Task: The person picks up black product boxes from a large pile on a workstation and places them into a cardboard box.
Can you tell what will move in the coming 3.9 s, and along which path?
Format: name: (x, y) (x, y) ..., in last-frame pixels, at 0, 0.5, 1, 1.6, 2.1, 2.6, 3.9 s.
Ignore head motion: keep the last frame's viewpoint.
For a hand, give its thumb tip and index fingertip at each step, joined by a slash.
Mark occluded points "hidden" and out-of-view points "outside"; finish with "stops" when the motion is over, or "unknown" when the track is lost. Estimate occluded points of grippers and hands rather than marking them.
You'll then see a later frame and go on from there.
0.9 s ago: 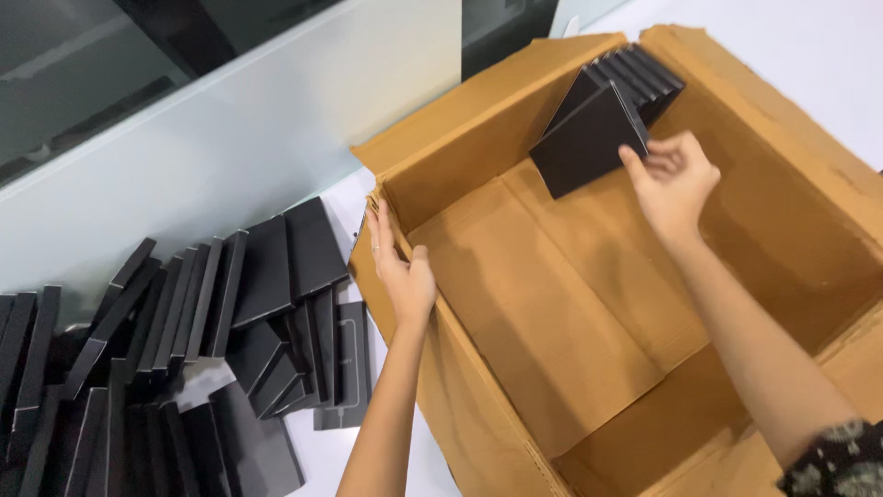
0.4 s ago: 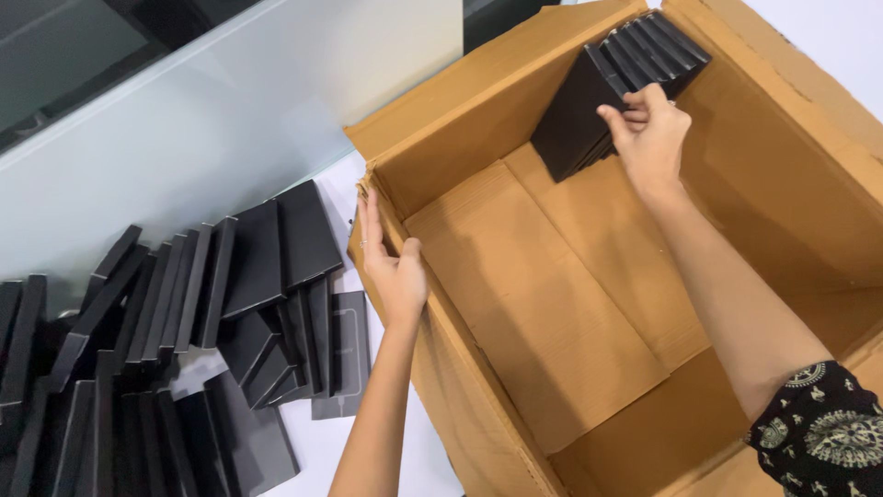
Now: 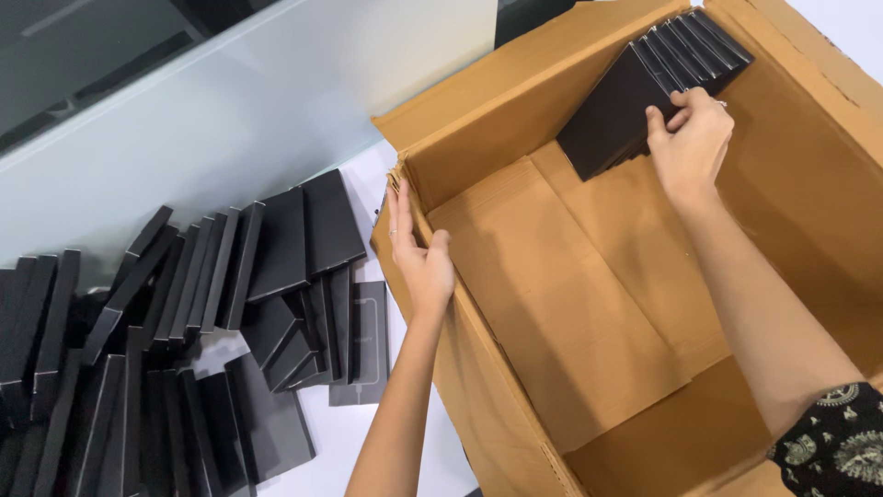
slim black product box: (272, 414) (272, 414) (272, 414) (274, 397) (275, 397) (243, 433) outside
left hand: (441, 236)/(403, 177) (437, 226)/(413, 185) (308, 411)/(293, 389) (304, 442)/(288, 417) (297, 444)/(283, 416) (263, 469)/(263, 439) outside/(168, 494)
right hand: (654, 113)/(673, 104) (566, 184)/(588, 159) (350, 417)/(356, 388) (318, 429)/(336, 408) (310, 418)/(326, 413) (290, 464)/(293, 427) (274, 476)/(277, 426)

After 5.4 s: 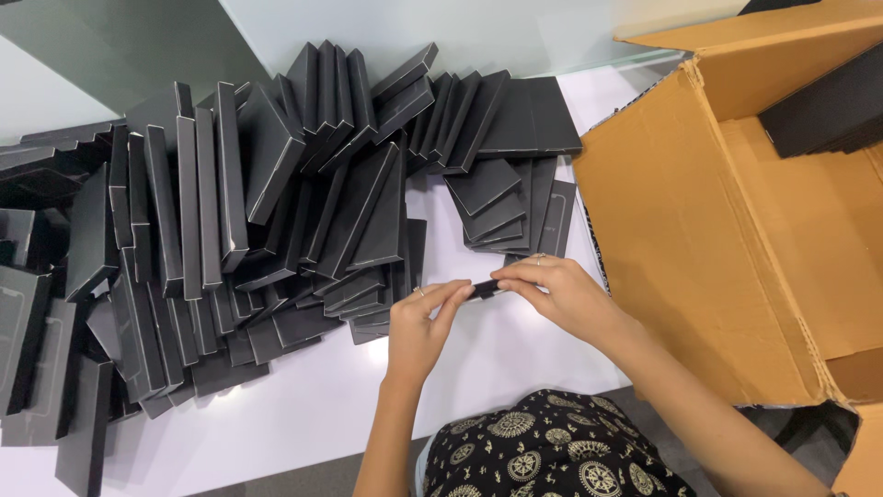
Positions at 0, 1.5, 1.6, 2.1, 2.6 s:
slim black product box: (483, 290) (473, 273) (474, 274) stops
left hand: (466, 292)/(466, 281) (445, 257)/(441, 252) (446, 261)/(440, 253) (442, 267)/(435, 252) (453, 284)/(431, 251)
right hand: (506, 287)/(498, 274) (505, 242)/(492, 237) (506, 245)/(493, 238) (506, 255)/(493, 245) (501, 274)/(492, 248)

